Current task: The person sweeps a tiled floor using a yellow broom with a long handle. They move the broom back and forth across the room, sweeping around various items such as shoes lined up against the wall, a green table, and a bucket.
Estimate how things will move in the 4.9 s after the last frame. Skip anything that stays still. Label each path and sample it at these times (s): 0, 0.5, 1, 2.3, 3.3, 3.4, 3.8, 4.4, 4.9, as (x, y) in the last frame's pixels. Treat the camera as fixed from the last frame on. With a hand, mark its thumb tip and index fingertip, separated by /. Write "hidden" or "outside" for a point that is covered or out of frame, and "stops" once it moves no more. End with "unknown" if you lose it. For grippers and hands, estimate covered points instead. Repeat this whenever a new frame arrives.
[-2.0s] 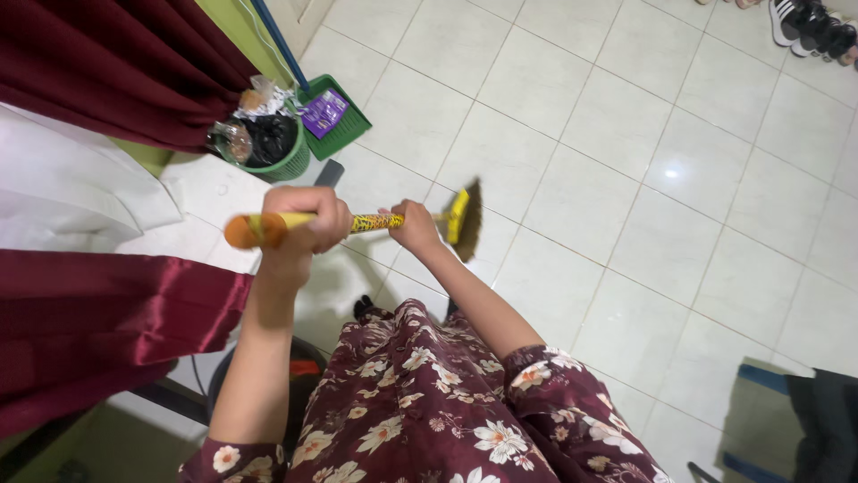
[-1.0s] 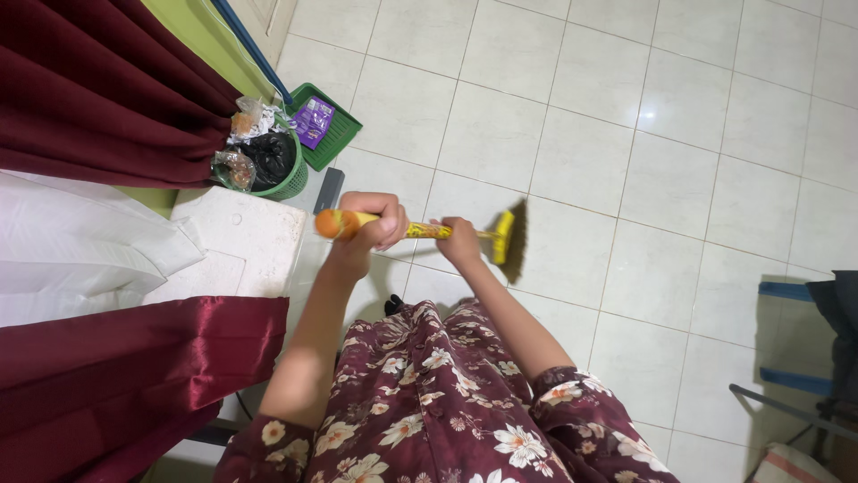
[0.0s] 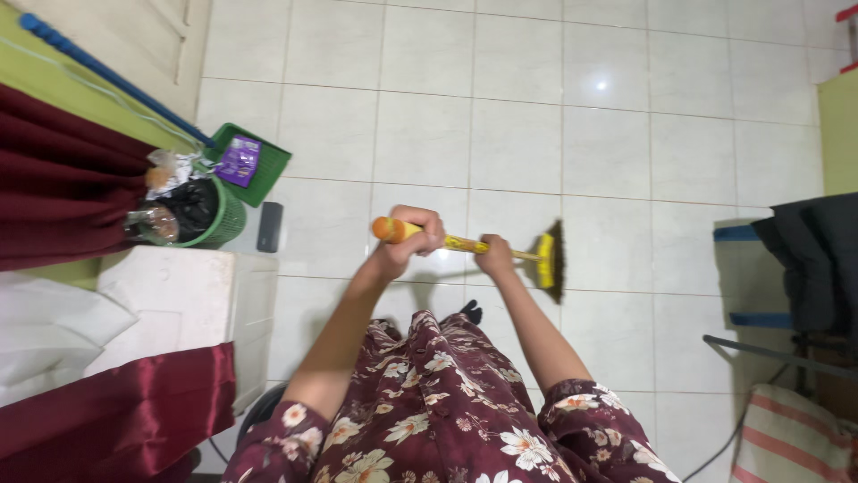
yellow long-handled broom: (469, 246) (483, 212) (605, 244) (658, 227) (665, 259) (659, 251) (625, 215) (637, 230) (799, 216)
left hand: (431, 241)/(417, 248) (501, 255)/(457, 258) (615, 228)/(598, 227) (738, 226)/(704, 217) (747, 242)/(722, 232) (746, 247)/(720, 229) (723, 175)/(678, 174) (724, 207)/(709, 196) outside
right hand: (478, 250)/(478, 247) (463, 190)/(473, 205) (585, 242)/(591, 253) (610, 220)/(609, 227) (618, 257)/(614, 264) (603, 245)/(604, 251) (579, 215)/(574, 233) (579, 233)/(584, 240) (735, 214)/(736, 230)

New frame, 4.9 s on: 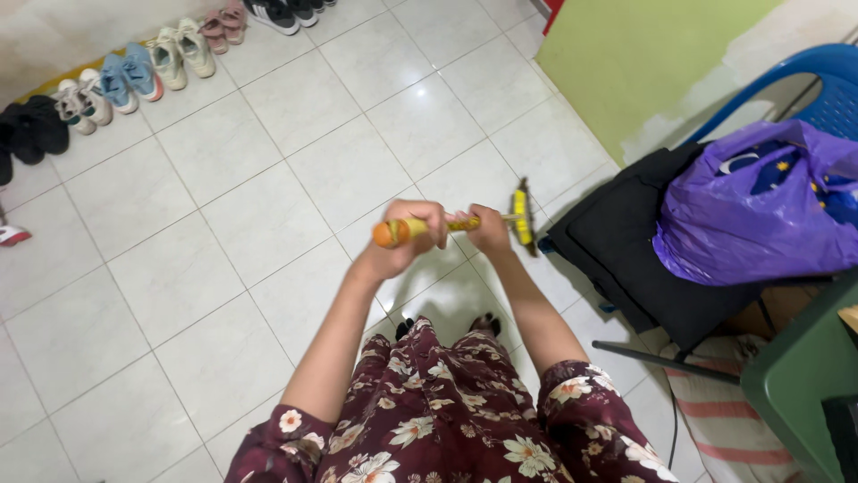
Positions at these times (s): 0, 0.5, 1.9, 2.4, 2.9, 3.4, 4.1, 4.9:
yellow long-handled broom: (461, 224) (482, 151) (415, 116) (467, 139) (427, 101) (491, 123) (364, 118) (284, 197)
left hand: (434, 237)/(426, 244) (501, 152)/(467, 156) (360, 100)/(352, 132) (436, 112)/(418, 133) (406, 81)/(384, 108) (465, 99)/(449, 125) (299, 133)/(305, 163) (216, 256)/(232, 273)
right hand: (459, 213)/(473, 222) (458, 166)/(463, 163) (409, 120)/(431, 135) (476, 159)/(479, 160) (411, 119)/(434, 130) (496, 135)/(501, 132) (371, 119)/(386, 126) (295, 191)/(321, 186)

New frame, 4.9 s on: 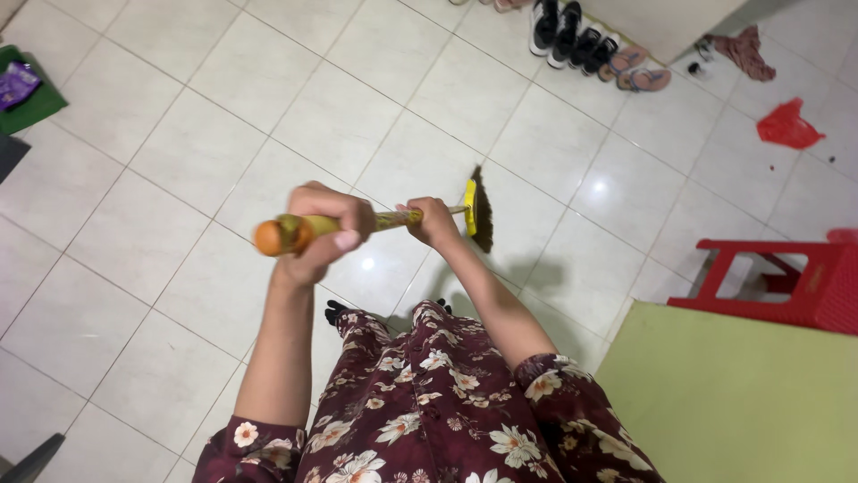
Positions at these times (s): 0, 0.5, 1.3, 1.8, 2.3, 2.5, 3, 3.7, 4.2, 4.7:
yellow long-handled broom: (399, 219) (434, 241) (260, 251) (353, 262) (265, 254) (310, 227) (364, 224) (322, 234) (298, 278) (183, 324)
left hand: (350, 239)/(333, 248) (379, 234)/(367, 247) (171, 338)/(162, 351) (274, 291)/(263, 301) (167, 346)/(161, 351) (185, 284)/(196, 297) (297, 253)/(291, 271) (226, 303)/(241, 315) (191, 317)/(198, 336) outside/(72, 482)
right hand: (396, 207)/(413, 223) (445, 244)/(457, 241) (281, 220)/(302, 227) (379, 247)/(389, 252) (285, 218)/(306, 228) (337, 197)/(354, 210) (375, 214)/(390, 219) (339, 208)/(355, 216) (322, 257)/(333, 259) (208, 273)/(246, 272)

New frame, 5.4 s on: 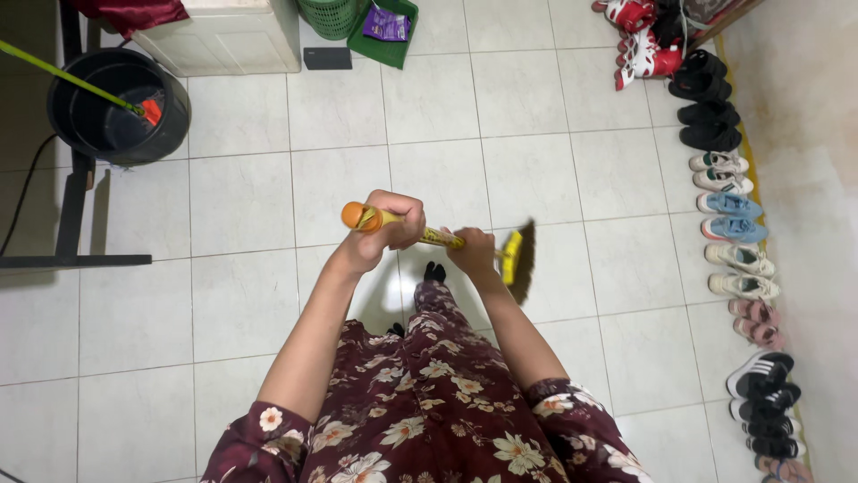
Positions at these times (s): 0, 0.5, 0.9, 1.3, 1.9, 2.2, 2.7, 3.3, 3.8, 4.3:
yellow long-handled broom: (445, 239) (449, 197) (489, 219) (442, 177) (452, 192) (411, 192) (338, 137) (339, 166) (283, 83) (375, 142)
left hand: (403, 235)/(389, 237) (412, 224)/(396, 230) (467, 201)/(457, 211) (433, 196)/(414, 189) (399, 126)/(401, 163) (353, 134)/(347, 161) (235, 141)/(248, 160) (224, 93)/(234, 133) (101, 27)/(154, 83) (313, 65)/(299, 88)
right hand: (444, 233)/(456, 248) (450, 177)/(463, 195) (495, 229)/(495, 227) (424, 179)/(433, 182) (462, 202)/(468, 213) (422, 209)/(424, 209) (355, 126)/(371, 145) (365, 182)/(363, 180) (314, 87)/(332, 106) (400, 170)/(400, 169)

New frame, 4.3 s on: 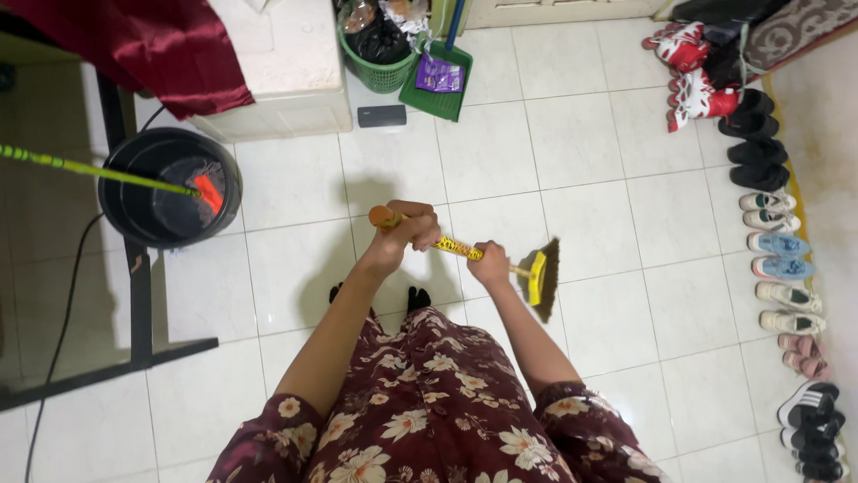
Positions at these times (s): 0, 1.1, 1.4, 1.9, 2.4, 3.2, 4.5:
yellow long-handled broom: (461, 250) (404, 227) (389, 220) (395, 199) (483, 260) (548, 223) (597, 179)
left hand: (426, 222)/(410, 242) (340, 189)/(326, 196) (326, 200)/(311, 196) (311, 187)/(300, 186) (463, 237)/(441, 236) (538, 247)/(512, 236) (611, 141)/(591, 148)
right hand: (474, 253)/(473, 252) (428, 244)/(432, 244) (406, 222)/(411, 228) (421, 192)/(425, 205) (486, 272)/(488, 271) (542, 201)/(544, 211) (581, 188)/(583, 198)

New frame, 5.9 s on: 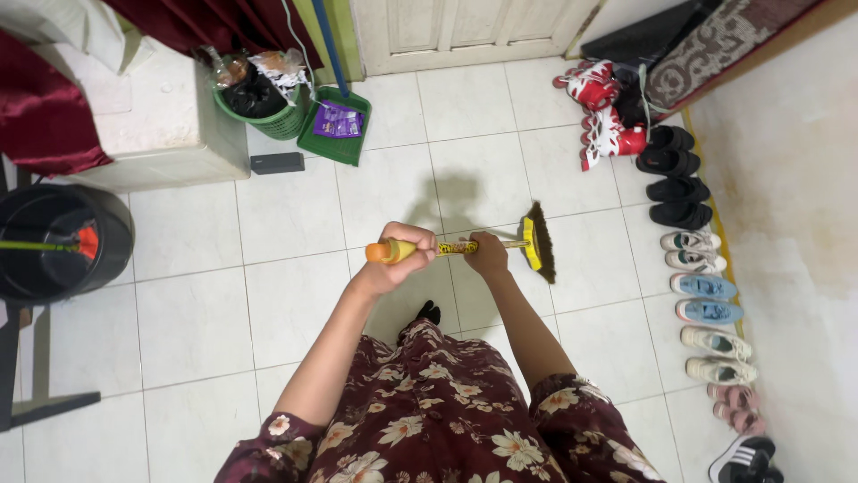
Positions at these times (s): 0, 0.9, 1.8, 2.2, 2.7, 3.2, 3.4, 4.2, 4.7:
yellow long-handled broom: (459, 247) (385, 297) (385, 322) (513, 281) (539, 243) (615, 223) (624, 231) (550, 190) (498, 195)
left hand: (429, 254)/(406, 258) (317, 341)/(307, 358) (342, 424)/(310, 432) (494, 301)/(479, 311) (594, 292)/(557, 295) (634, 221)/(609, 228) (651, 227)/(625, 230) (553, 190)/(529, 202) (524, 221)/(491, 229)
right hand: (462, 241)/(471, 246) (407, 268)/(412, 274) (386, 280)/(403, 291) (518, 278)/(520, 274) (498, 230)/(515, 240) (598, 220)/(605, 228) (603, 236)/(606, 237) (534, 200)/(543, 192) (470, 208)/(472, 203)

